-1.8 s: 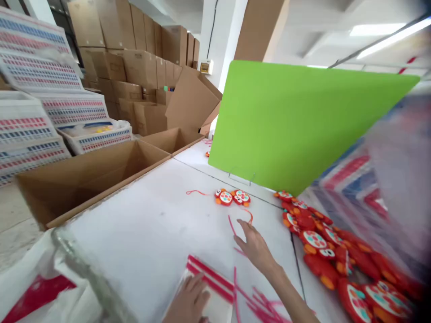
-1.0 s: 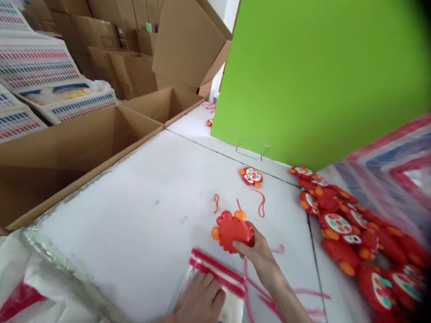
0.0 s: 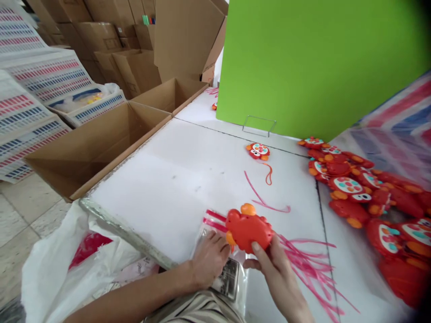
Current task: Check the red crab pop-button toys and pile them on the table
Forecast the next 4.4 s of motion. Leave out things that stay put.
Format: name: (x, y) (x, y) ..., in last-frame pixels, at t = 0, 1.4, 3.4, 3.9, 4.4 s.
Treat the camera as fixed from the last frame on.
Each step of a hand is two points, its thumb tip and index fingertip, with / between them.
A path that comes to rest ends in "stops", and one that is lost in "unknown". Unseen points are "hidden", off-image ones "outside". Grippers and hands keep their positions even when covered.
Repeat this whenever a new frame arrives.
red crab pop-button toy: (248, 230) (227, 270) (196, 208) hidden hidden
clear plastic bag: (221, 258) (226, 267) (191, 205) hidden hidden
left hand: (230, 253)/(231, 252) (225, 234)/(228, 241) (174, 195)/(170, 197) (205, 201)/(206, 190) (226, 196)/(229, 183)
right hand: (255, 243)/(253, 229) (232, 236)/(228, 238) (287, 281)/(279, 266) (392, 242)/(418, 237) (389, 202)/(418, 207)

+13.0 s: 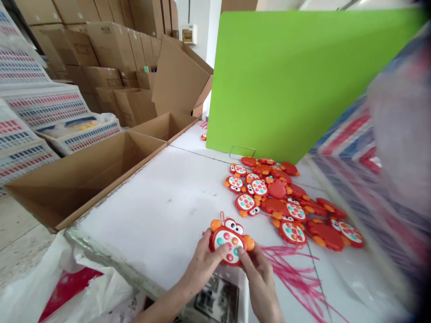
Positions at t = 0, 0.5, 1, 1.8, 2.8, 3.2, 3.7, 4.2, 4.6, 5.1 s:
red crab pop-button toy: (229, 243) (187, 184) stops
red crab pop-button toy: (246, 203) (244, 204) (223, 219) (217, 216) (206, 194) stops
red crab pop-button toy: (234, 182) (234, 182) (234, 182) (234, 182) (224, 225) (232, 226) (231, 236) (214, 225) (180, 203) (180, 203)
red crab pop-button toy: (259, 187) (259, 187) (259, 187) (259, 187) (259, 187) (259, 187) (259, 187) (259, 187) (248, 192) (220, 225)
left hand: (227, 242)/(223, 230) (202, 208)/(204, 212) (220, 207)/(223, 211) (217, 213)/(213, 211) (221, 212)/(223, 214) (230, 226)/(227, 217) (232, 230)/(230, 225) (220, 230)/(212, 216) (192, 214)/(196, 215) (217, 209)/(220, 212)
right hand: (237, 246)/(235, 241) (240, 210)/(245, 198) (239, 228)/(229, 211) (237, 217)/(234, 211) (238, 231)/(220, 220) (247, 229)/(246, 220) (239, 233)/(241, 221) (226, 224)/(224, 213) (246, 197)/(253, 186) (224, 238)/(215, 204)

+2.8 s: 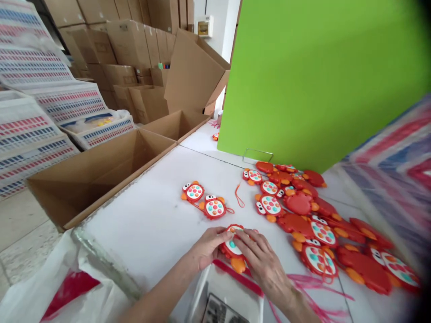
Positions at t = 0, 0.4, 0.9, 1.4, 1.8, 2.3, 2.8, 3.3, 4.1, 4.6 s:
red crab pop-button toy: (234, 244) (245, 250) (244, 265) (224, 247) (186, 215) stops
red crab pop-button toy: (270, 205) (270, 205) (270, 205) (270, 205) (265, 204) (232, 250) (247, 261) (229, 238) (214, 237) (214, 237)
red crab pop-button toy: (295, 224) (295, 224) (295, 224) (295, 224) (295, 224) (295, 224) (295, 224) (295, 224) (266, 232) (245, 253)
left hand: (233, 232)/(235, 232) (244, 253)/(239, 237) (246, 257)/(243, 248) (231, 253)/(222, 233) (199, 226)/(203, 228) (228, 228)/(231, 229) (241, 250)/(239, 234) (220, 225)/(220, 224) (214, 221)/(225, 223) (239, 239)/(234, 230)
right hand: (251, 254)/(231, 239) (264, 257)/(262, 242) (254, 262)/(256, 243) (238, 246)/(236, 230) (261, 210)/(270, 197) (235, 262)/(226, 221) (254, 249)/(250, 242) (269, 245)/(271, 231) (279, 236)/(277, 231) (261, 246)/(254, 239)

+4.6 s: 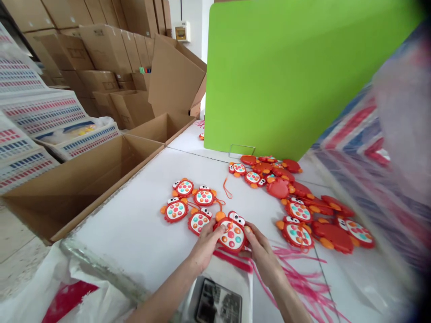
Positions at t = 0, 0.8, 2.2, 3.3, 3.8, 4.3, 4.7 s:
red crab pop-button toy: (231, 235) (199, 201) (200, 173) stops
red crab pop-button toy: (298, 233) (297, 232) (236, 240) (218, 222) (229, 187) stops
red crab pop-button toy: (299, 210) (299, 210) (299, 210) (299, 210) (297, 207) (278, 205) (235, 221)
left hand: (225, 224)/(222, 218) (203, 200)/(196, 197) (226, 223)/(230, 222) (223, 225)/(212, 213) (211, 202)/(214, 202) (230, 216)/(234, 218) (226, 210)/(233, 214)
right hand: (243, 226)/(239, 223) (287, 234)/(290, 225) (248, 234)/(246, 224) (250, 230)/(250, 223) (286, 211)/(297, 202) (281, 206)/(281, 194) (241, 224)/(245, 205)

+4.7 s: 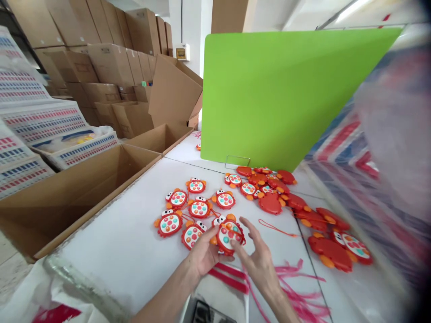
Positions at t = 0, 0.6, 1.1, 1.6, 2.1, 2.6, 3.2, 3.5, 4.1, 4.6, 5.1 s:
red crab pop-button toy: (229, 236) (222, 237) (220, 238) (213, 228) (192, 195) stops
red crab pop-button toy: (271, 204) (271, 204) (271, 204) (271, 204) (271, 199) (236, 231) (230, 247) (228, 250) (221, 248) (221, 248) (203, 209)
left hand: (220, 224)/(228, 228) (225, 239)/(220, 227) (225, 244)/(214, 222) (206, 222)/(203, 219) (207, 221)/(208, 222) (228, 233)/(227, 230) (223, 240)/(221, 230) (218, 242)/(214, 233) (216, 240)/(211, 232) (227, 256)/(219, 236) (200, 210)/(199, 209)
right hand: (235, 239)/(239, 218) (235, 233)/(231, 232) (236, 235)/(231, 232) (237, 226)/(236, 223) (263, 202)/(272, 194) (246, 234)/(241, 229) (237, 247)/(236, 236) (240, 245)/(238, 240) (235, 248)/(236, 234) (231, 249)/(237, 236) (291, 247)/(295, 237)

